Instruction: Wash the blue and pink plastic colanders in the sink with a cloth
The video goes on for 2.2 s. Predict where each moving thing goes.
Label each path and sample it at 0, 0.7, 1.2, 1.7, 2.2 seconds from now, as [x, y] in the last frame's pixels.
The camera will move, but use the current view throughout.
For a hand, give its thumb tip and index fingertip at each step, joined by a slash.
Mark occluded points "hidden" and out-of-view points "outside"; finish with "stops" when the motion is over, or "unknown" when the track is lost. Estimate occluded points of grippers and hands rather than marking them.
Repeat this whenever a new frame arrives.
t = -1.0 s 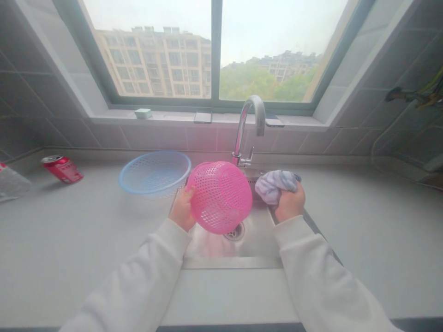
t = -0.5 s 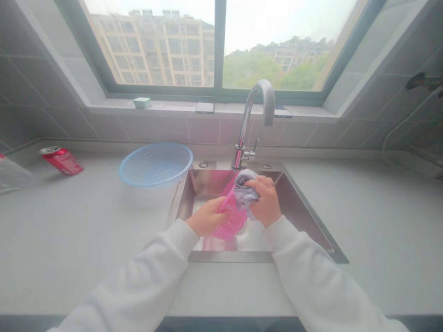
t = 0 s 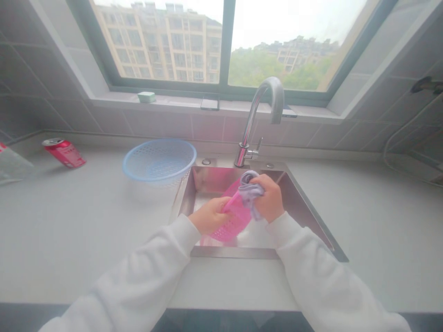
pink plastic colander: [233, 218] [242, 212] [233, 193] [213, 176] [221, 171]
lavender cloth: [251, 192] [268, 188] [275, 196] [246, 202] [247, 194]
left hand: [237, 218]/[240, 213] [237, 224]/[242, 218] [209, 194]/[215, 182] [207, 176]/[216, 166] [245, 199]/[247, 201]
right hand: [249, 191]/[245, 188] [262, 180]/[259, 180] [260, 173]/[257, 176] [245, 194]/[244, 192] [235, 204]/[235, 201]

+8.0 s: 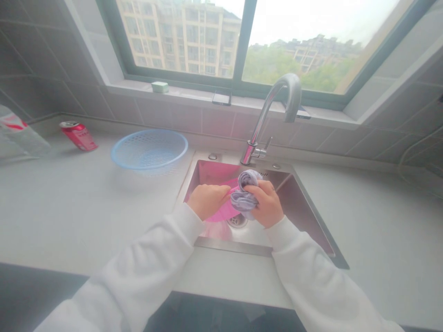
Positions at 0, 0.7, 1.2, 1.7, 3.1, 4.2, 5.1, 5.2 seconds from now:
lavender cloth: [246, 193] [255, 199] [250, 200] [260, 200] [260, 198] [248, 199] [255, 199] [258, 197]
left hand: [229, 193]/[225, 195] [235, 199]/[223, 200] [236, 194]/[229, 194] [227, 175]/[212, 194] [207, 167]/[210, 187] [237, 186]/[226, 200] [213, 172]/[215, 197] [206, 169]/[211, 195]
right hand: [247, 194]/[241, 188] [253, 194]/[248, 189] [251, 196]/[246, 190] [259, 196]/[254, 188] [260, 192]/[254, 186] [251, 196]/[245, 190] [256, 194]/[249, 187] [258, 193]/[253, 186]

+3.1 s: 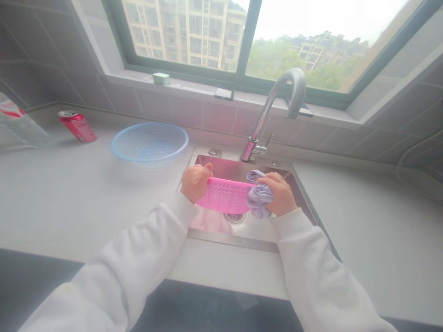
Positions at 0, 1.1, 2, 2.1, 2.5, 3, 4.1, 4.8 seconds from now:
pink plastic colander: [227, 196] [229, 206] [227, 200] [227, 198] [226, 205] [229, 197] stops
lavender cloth: [259, 195] [246, 195] [253, 195] [257, 194] [248, 197] [254, 193] [262, 193] [261, 193]
left hand: [207, 162]/[210, 182] [237, 182]/[225, 195] [213, 167]/[214, 192] [206, 164]/[211, 190] [234, 177]/[222, 196] [223, 173]/[221, 183] [206, 165]/[203, 183] [208, 168]/[203, 185]
right hand: [259, 188]/[253, 182] [249, 192]/[244, 187] [255, 190]/[249, 183] [257, 189]/[252, 183] [250, 192]/[245, 186] [256, 190]/[252, 182] [260, 187]/[257, 183] [259, 188]/[255, 182]

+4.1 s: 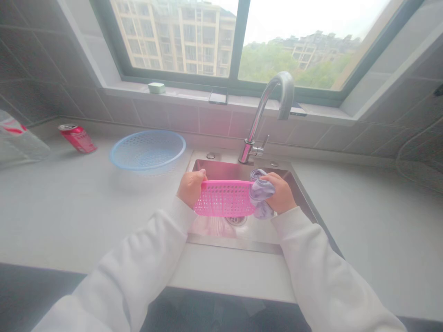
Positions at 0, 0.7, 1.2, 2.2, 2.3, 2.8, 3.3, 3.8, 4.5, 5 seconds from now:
pink plastic colander: [224, 198] [225, 199] [224, 194] [225, 202] [224, 199] [225, 195] [226, 202] [231, 194] [238, 184] [236, 183]
lavender cloth: [261, 194] [260, 194] [262, 196] [256, 195] [262, 194] [263, 195] [256, 196] [250, 196] [241, 195] [244, 192]
left hand: [203, 169]/[202, 187] [206, 172]/[202, 189] [202, 168]/[198, 184] [209, 172]/[202, 189] [198, 167]/[196, 186] [196, 162]/[199, 181] [217, 170]/[209, 192] unknown

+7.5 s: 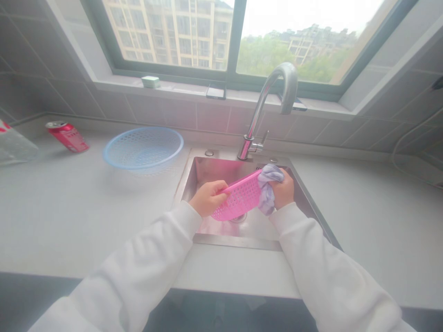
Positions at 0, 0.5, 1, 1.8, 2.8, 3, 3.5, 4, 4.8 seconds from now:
pink plastic colander: [240, 196] [240, 197] [240, 197] [226, 204] [238, 199] stops
lavender cloth: [269, 186] [269, 186] [269, 186] [242, 195] [267, 187] stops
right hand: [267, 175]/[266, 172] [267, 177]/[265, 172] [267, 177]/[266, 172] [243, 194]/[239, 188] [263, 177]/[263, 172] stops

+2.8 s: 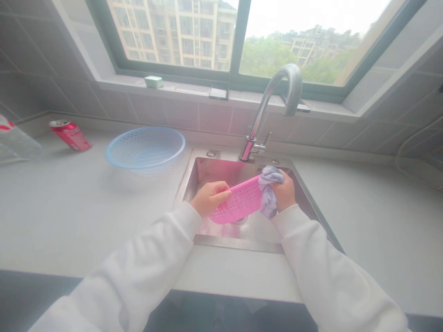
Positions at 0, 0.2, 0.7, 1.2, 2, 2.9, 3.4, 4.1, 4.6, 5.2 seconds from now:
lavender cloth: [269, 189] [269, 189] [269, 189] [269, 189] [268, 189] [269, 189] [268, 188] [267, 188] [259, 190] [268, 189]
right hand: [265, 178]/[265, 174] [265, 178]/[265, 174] [265, 179]/[265, 175] [266, 179]/[265, 175] [265, 179]/[265, 175] [269, 180]/[266, 175] [268, 181]/[265, 176] [267, 180]/[264, 175] [258, 183]/[256, 177] [266, 178]/[263, 174]

